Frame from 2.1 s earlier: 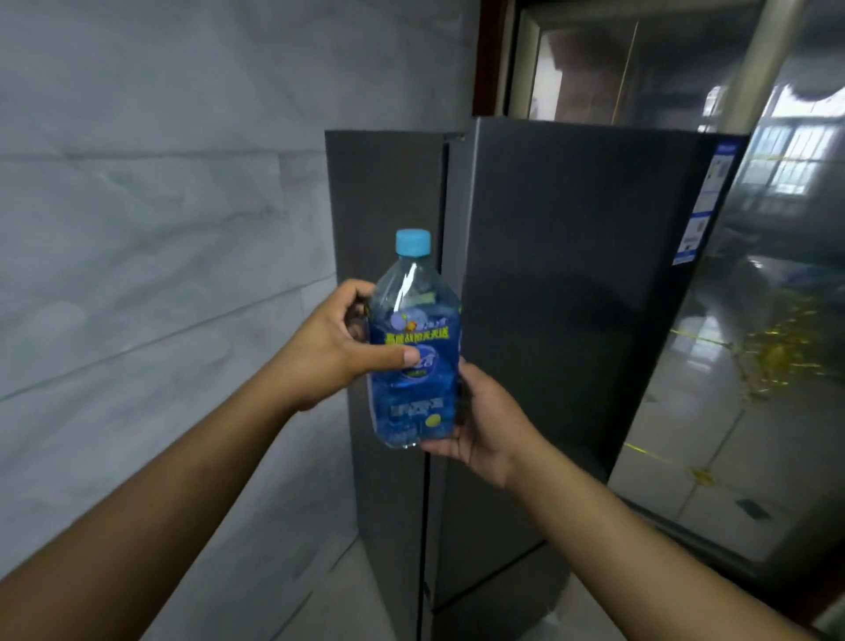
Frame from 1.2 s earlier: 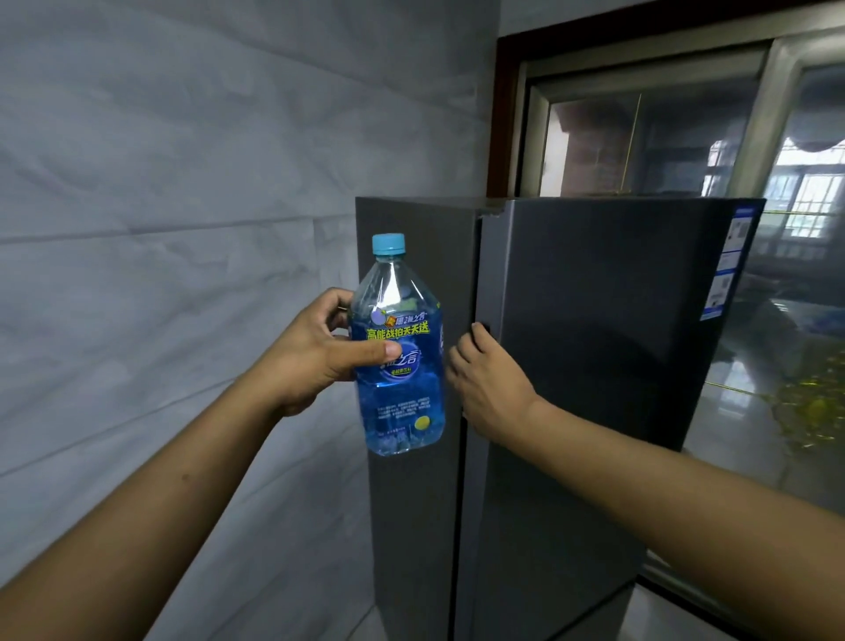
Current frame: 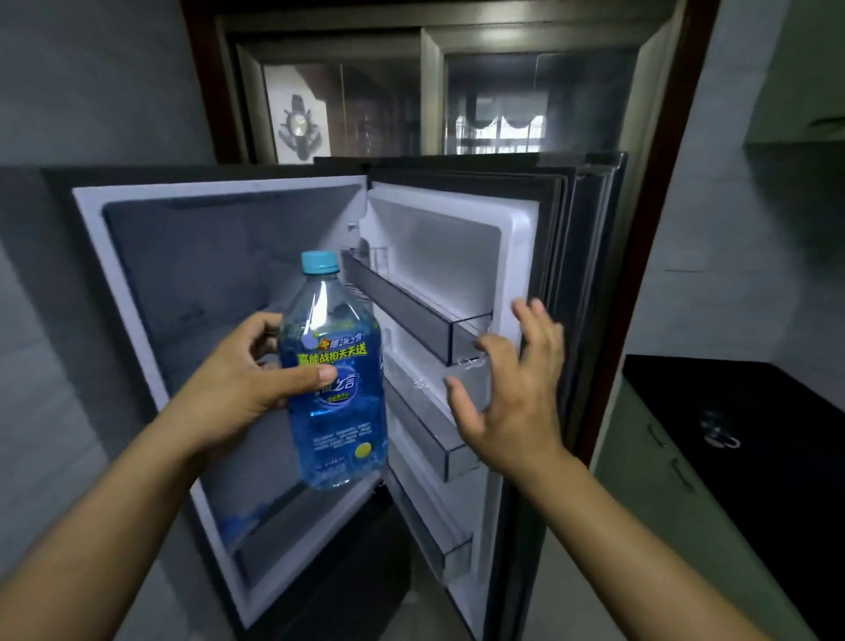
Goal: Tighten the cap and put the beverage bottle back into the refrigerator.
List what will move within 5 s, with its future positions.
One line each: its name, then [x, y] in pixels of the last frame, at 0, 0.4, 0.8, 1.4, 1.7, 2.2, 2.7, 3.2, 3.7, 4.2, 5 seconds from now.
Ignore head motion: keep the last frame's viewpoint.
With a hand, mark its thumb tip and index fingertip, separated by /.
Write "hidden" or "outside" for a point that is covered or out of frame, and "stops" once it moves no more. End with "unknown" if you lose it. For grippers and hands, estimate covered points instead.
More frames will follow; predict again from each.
blue beverage bottle: [333, 379] [403, 385] [388, 350] [320, 303] [299, 305] [297, 292] [296, 291] [296, 291] [296, 291] [296, 291] hidden
dark gray refrigerator door: [456, 383] [503, 357] [504, 327] [478, 290] [471, 278] [466, 277] [474, 277] [501, 292] [535, 310] [424, 306] [208, 322]
left hand: [334, 390]/[313, 336] [427, 385]/[383, 347] [402, 343]/[370, 322] [324, 297]/[304, 281] [311, 300]/[285, 290] [306, 290]/[281, 279] [327, 272]/[304, 259] [498, 282]/[502, 251] [525, 326]/[510, 305] [315, 354]/[327, 302] [121, 342]/[75, 315]
right hand: [452, 377]/[476, 345] [511, 309]/[511, 284] [466, 298]/[471, 251] [435, 282]/[442, 261] [439, 284]/[445, 261] [442, 288]/[445, 260] [437, 283]/[446, 262] [513, 291]/[516, 259] [567, 307]/[576, 267] [419, 345]/[414, 289] [102, 333]/[113, 244]

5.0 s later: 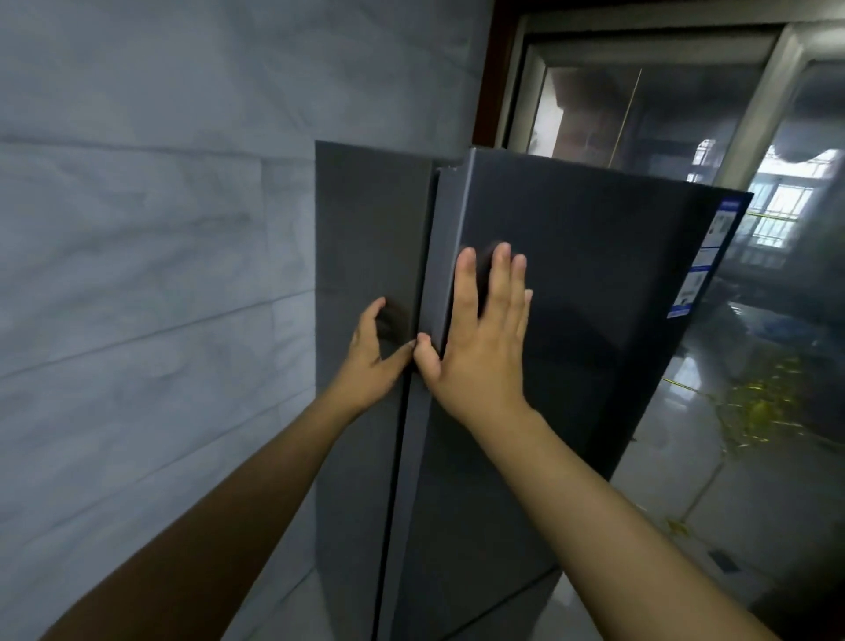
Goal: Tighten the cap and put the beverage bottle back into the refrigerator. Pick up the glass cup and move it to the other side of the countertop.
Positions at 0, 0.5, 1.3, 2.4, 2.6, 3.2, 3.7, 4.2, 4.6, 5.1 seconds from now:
dark gray refrigerator door: [548, 370] [541, 364] [793, 527] hidden hidden hidden hidden hidden hidden hidden
left hand: [416, 341]/[381, 299] [413, 347]/[386, 302] outside unknown
right hand: [422, 337]/[475, 251] [423, 339]/[477, 256] outside unknown

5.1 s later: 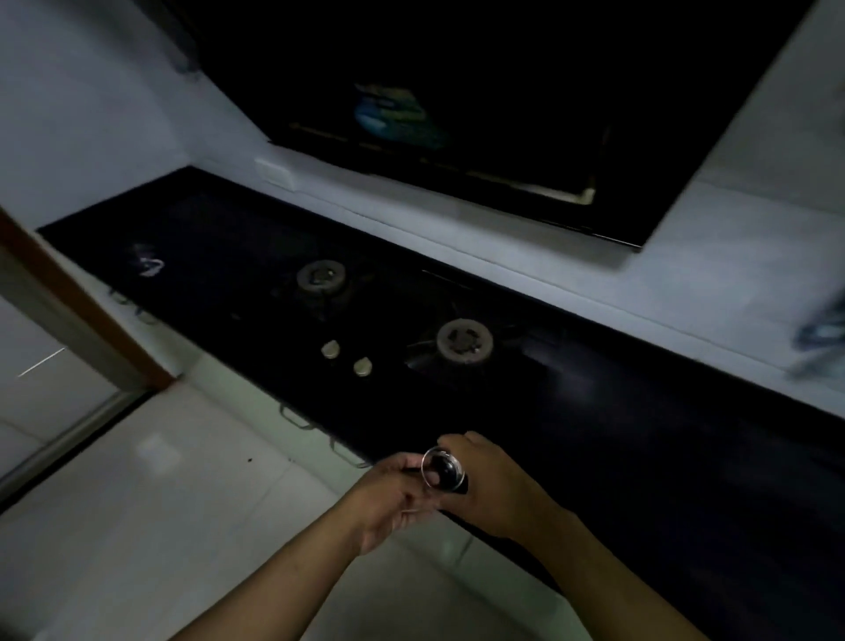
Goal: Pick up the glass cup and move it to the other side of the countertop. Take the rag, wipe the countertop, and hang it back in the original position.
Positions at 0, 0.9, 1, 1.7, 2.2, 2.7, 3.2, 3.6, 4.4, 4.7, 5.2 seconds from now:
small clear glass cup: [444, 470] [167, 356] [153, 339] [56, 270] [88, 254] [127, 259] [146, 269] [152, 270] [138, 262] [138, 262] hidden
left hand: [428, 498]/[439, 471] [154, 381]/[170, 359] [137, 361]/[151, 344] [50, 284]/[60, 276] [81, 265]/[93, 261] [117, 273]/[123, 264] [136, 276]/[136, 273] [136, 274]/[134, 268] [109, 248]/[127, 239] [121, 298]/[147, 285] [181, 446]/[217, 425]
right hand: [433, 495]/[438, 460] [145, 376]/[155, 356] [132, 354]/[142, 337] [25, 276]/[53, 270] [74, 260]/[84, 250] [116, 264]/[132, 257] [146, 277]/[155, 279] [145, 278]/[162, 268] [121, 272]/[146, 265] [119, 328]/[150, 326] [152, 524]/[183, 536]

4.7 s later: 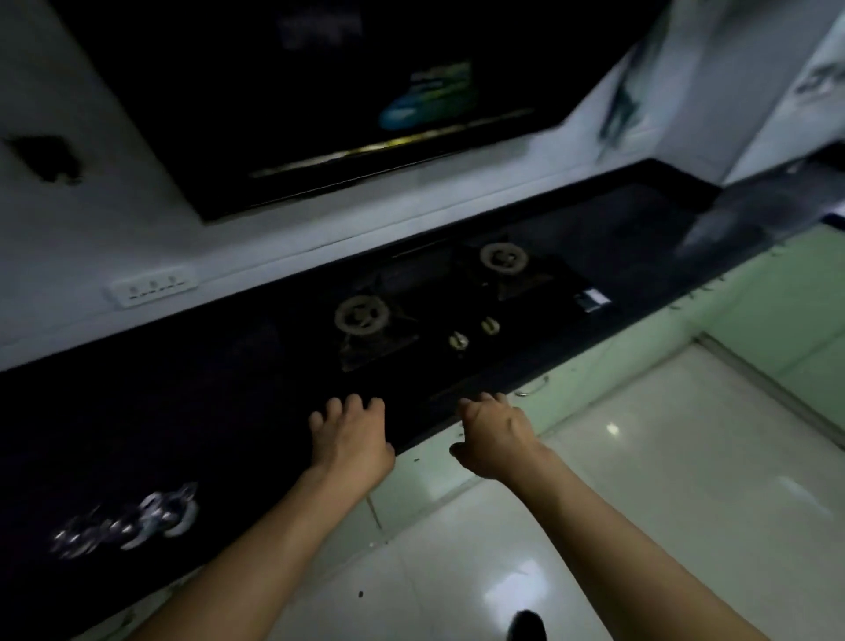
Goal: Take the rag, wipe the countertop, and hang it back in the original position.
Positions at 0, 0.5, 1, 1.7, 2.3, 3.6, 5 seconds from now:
light blue-green rag: [630, 86] [630, 86] [630, 86] [630, 86] [630, 86] [711, 15] [616, 245]
left hand: [389, 441]/[375, 412] [652, 373]/[632, 351] [698, 280]/[683, 264] [729, 203]/[710, 196] [700, 129]/[677, 126] outside [650, 274]/[620, 274]
right hand: [451, 441]/[460, 411] [728, 385]/[736, 368] [782, 284]/[791, 273] [787, 209]/[787, 202] [732, 135]/[728, 133] outside [649, 233]/[639, 222]

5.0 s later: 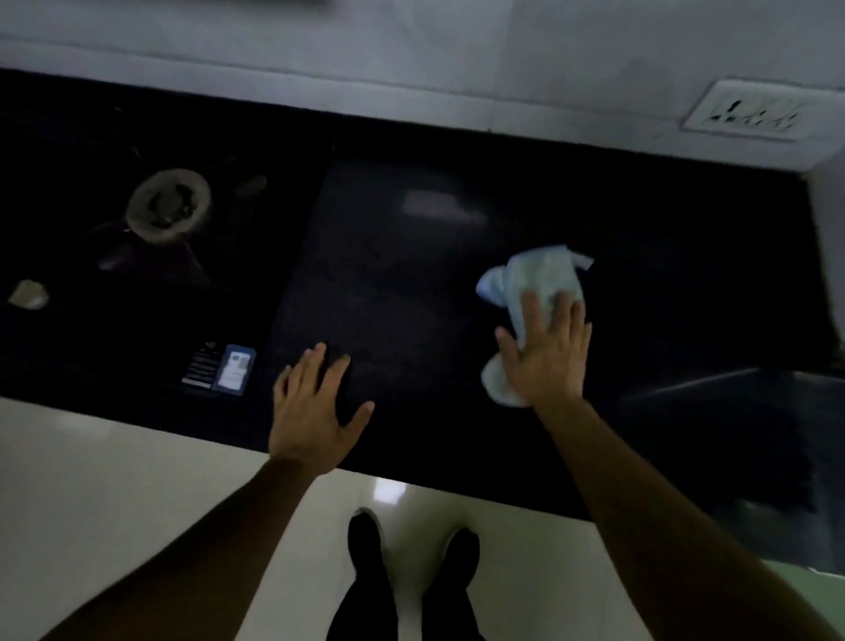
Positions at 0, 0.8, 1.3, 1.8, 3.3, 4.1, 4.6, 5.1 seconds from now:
light blue-green rag: [533, 304] [778, 454] [369, 371] [678, 419] [504, 328] [690, 189] outside outside
left hand: [369, 404]/[344, 362] [368, 405]/[342, 362] [360, 408]/[336, 362] [364, 404]/[341, 360] [535, 301]/[540, 324] unknown
right hand: [501, 333]/[528, 297] [677, 452]/[725, 428] [381, 444]/[368, 387] [608, 411]/[640, 395] [533, 297]/[540, 282] outside unknown

